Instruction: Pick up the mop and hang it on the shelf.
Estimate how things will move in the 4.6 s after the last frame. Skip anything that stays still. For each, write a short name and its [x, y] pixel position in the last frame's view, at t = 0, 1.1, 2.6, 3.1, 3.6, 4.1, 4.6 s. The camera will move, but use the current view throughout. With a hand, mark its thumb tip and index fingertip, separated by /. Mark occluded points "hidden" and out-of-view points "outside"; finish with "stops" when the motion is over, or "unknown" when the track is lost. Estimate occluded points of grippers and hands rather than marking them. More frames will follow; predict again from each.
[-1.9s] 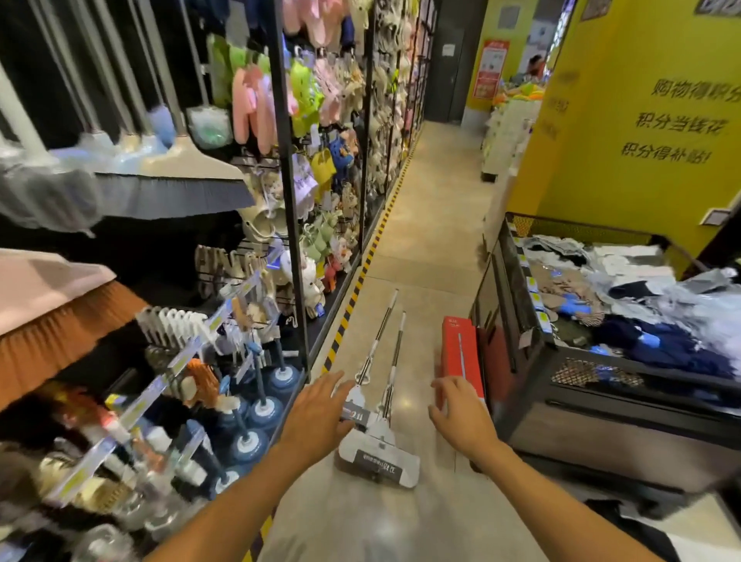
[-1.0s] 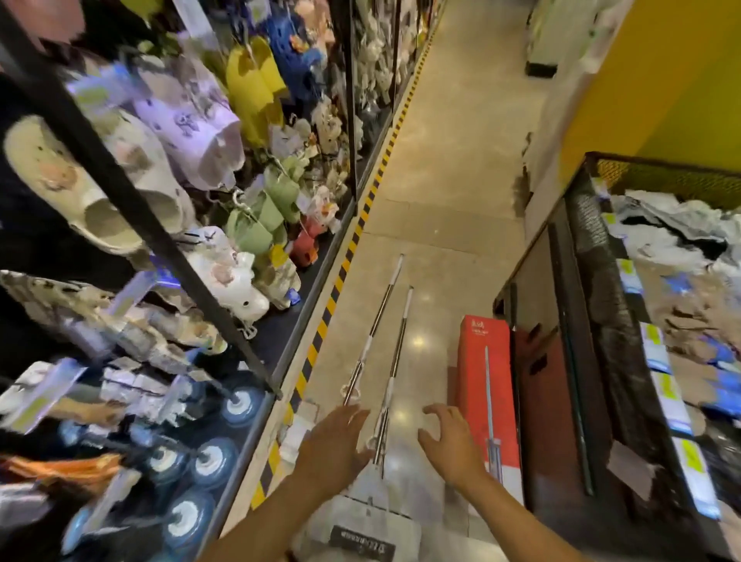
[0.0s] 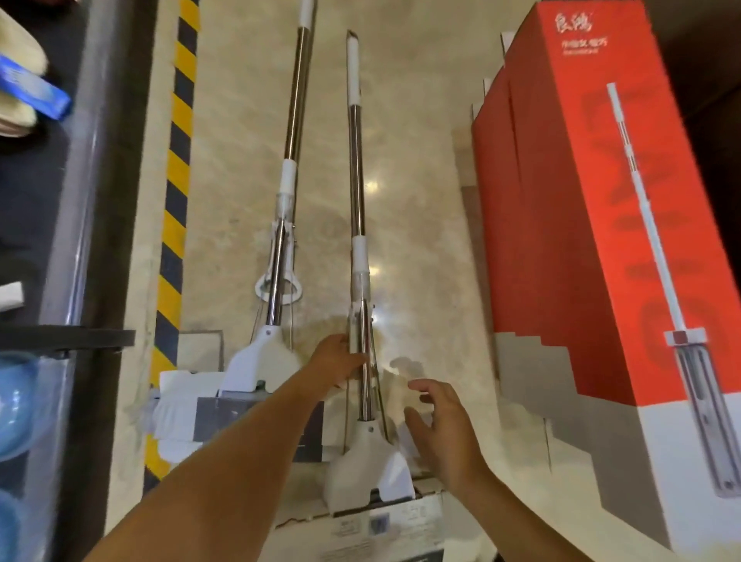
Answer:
white sponge mop with steel pole: [361, 284] [392, 313] hidden hidden hidden hidden hidden
left hand: [364, 364]/[363, 355] outside unknown
right hand: [409, 412]/[408, 387] [372, 323]/[371, 303] unknown

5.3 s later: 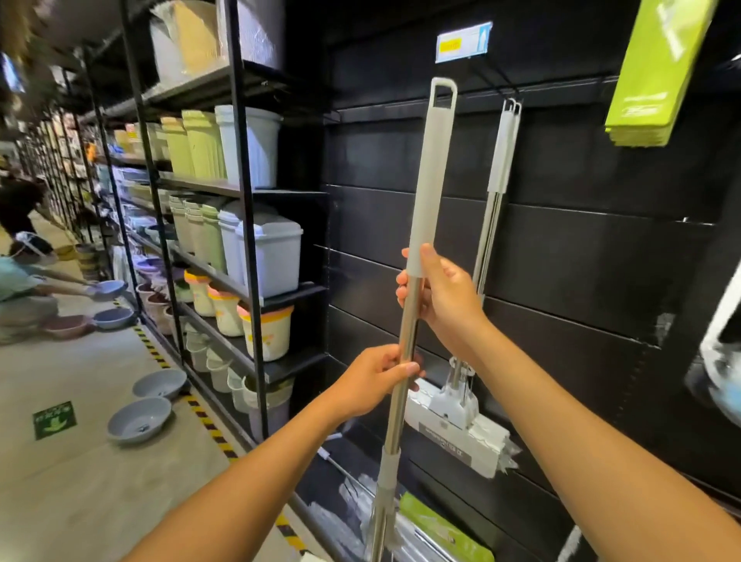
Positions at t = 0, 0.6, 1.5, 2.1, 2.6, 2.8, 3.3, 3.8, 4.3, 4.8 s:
white sponge mop with steel pole: [394, 435] [406, 332] [416, 295] [424, 299] [441, 295] [449, 290] [459, 290] [456, 288] [454, 287] [460, 301]
left hand: [412, 362]/[416, 361] [432, 286]/[437, 288] [446, 240]/[452, 246] [453, 244]/[459, 250] [467, 242]/[465, 242] [475, 243]/[472, 243] [484, 244]/[478, 243] [477, 246]/[477, 237] [455, 299]/[459, 279] [450, 444]/[475, 418]
right hand: [423, 247]/[403, 255] [435, 194]/[424, 203] [452, 156]/[445, 168] [462, 166]/[455, 179] [479, 171]/[476, 182] [487, 173]/[483, 182] [494, 175]/[488, 183] [485, 198]/[493, 191] [476, 301]/[488, 290] [503, 480]/[521, 463]

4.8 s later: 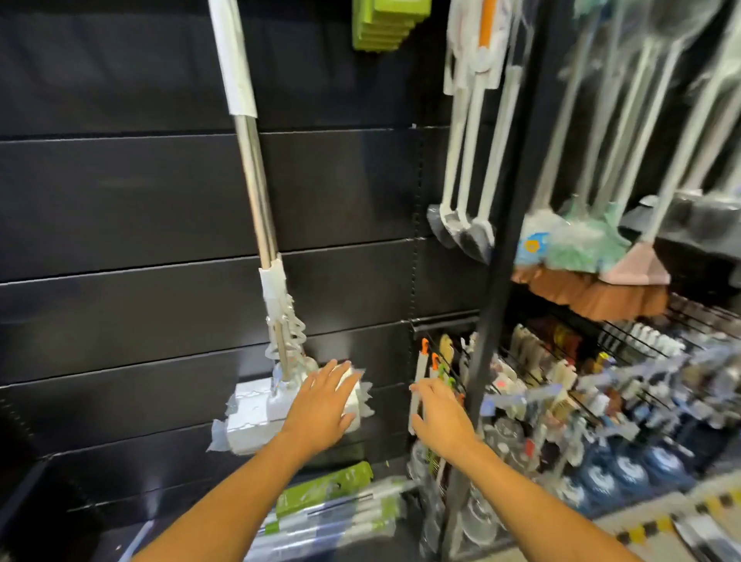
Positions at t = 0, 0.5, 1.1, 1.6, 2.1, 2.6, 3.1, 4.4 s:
left hand: [355, 429]/[360, 384] outside/[639, 506] outside outside outside outside outside outside
right hand: [418, 417]/[417, 390] outside outside outside outside outside outside outside

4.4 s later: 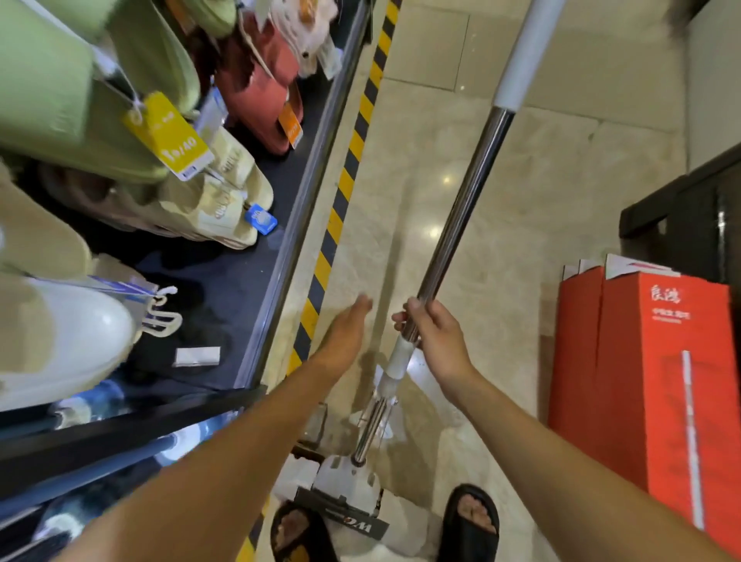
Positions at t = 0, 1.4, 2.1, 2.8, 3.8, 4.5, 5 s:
white sponge mop with steel pole and black label: [406, 342] outside hidden hidden hidden hidden hidden
left hand: [372, 286]/[380, 293] outside unknown

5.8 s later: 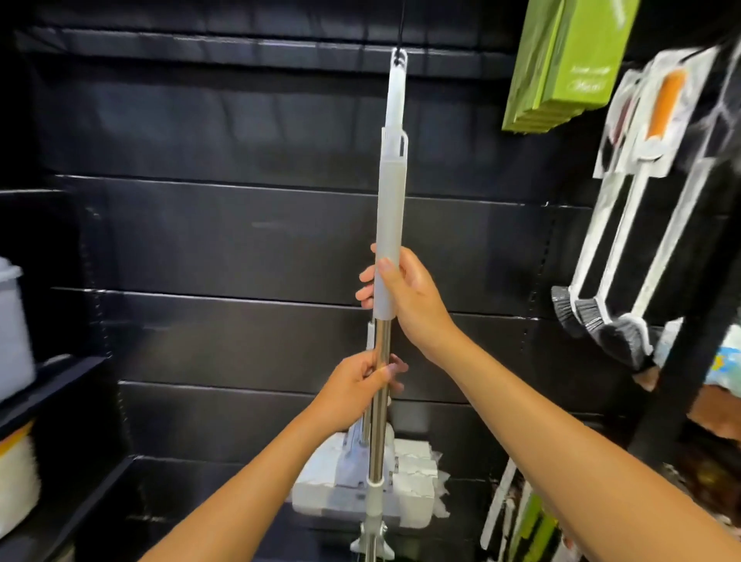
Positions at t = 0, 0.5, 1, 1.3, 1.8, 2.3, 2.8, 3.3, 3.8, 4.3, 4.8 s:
white sponge mop with steel pole and black label: [376, 463] [374, 415] [380, 383] [382, 363] [373, 341] [371, 331] [376, 322] [376, 325] [373, 331] [378, 337] [391, 344]
left hand: [391, 363]/[398, 365] [398, 297]/[403, 304] [405, 259]/[411, 268] [406, 230]/[412, 239] [399, 213]/[405, 222] [393, 220]/[399, 228] [396, 221]/[400, 228] [396, 223]/[401, 229] [392, 247]/[387, 236] [385, 354]/[378, 322] outside/[508, 530]
right hand: [377, 258]/[371, 250] [382, 189]/[381, 183] [391, 146]/[389, 139] [393, 110]/[390, 105] [388, 99]/[387, 96] [384, 128]/[383, 125] [388, 137]/[388, 137] [390, 142]/[400, 140] [390, 192]/[400, 183] [429, 346]/[435, 331] outside/[599, 555]

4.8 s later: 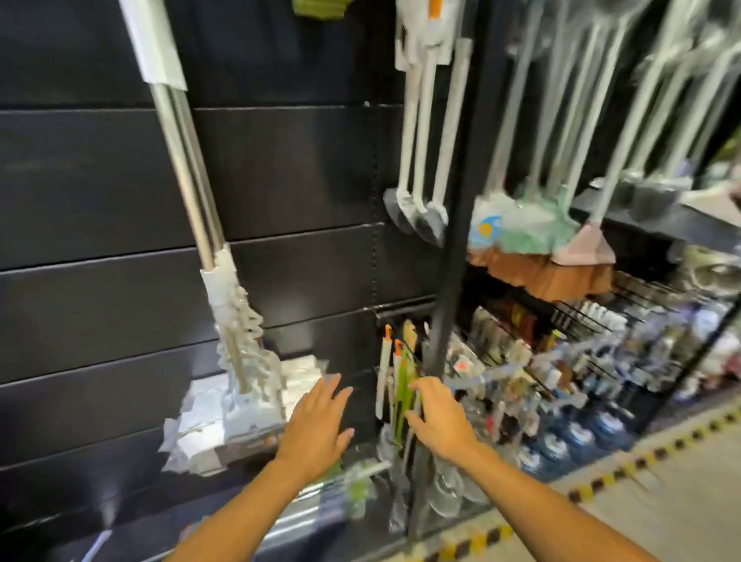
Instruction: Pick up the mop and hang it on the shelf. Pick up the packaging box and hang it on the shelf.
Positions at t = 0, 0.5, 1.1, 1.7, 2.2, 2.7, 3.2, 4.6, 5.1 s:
left hand: [357, 442]/[351, 399] [632, 526]/[629, 472] outside outside outside outside outside outside outside
right hand: [413, 413]/[416, 392] [707, 552]/[706, 516] outside outside outside outside outside outside outside

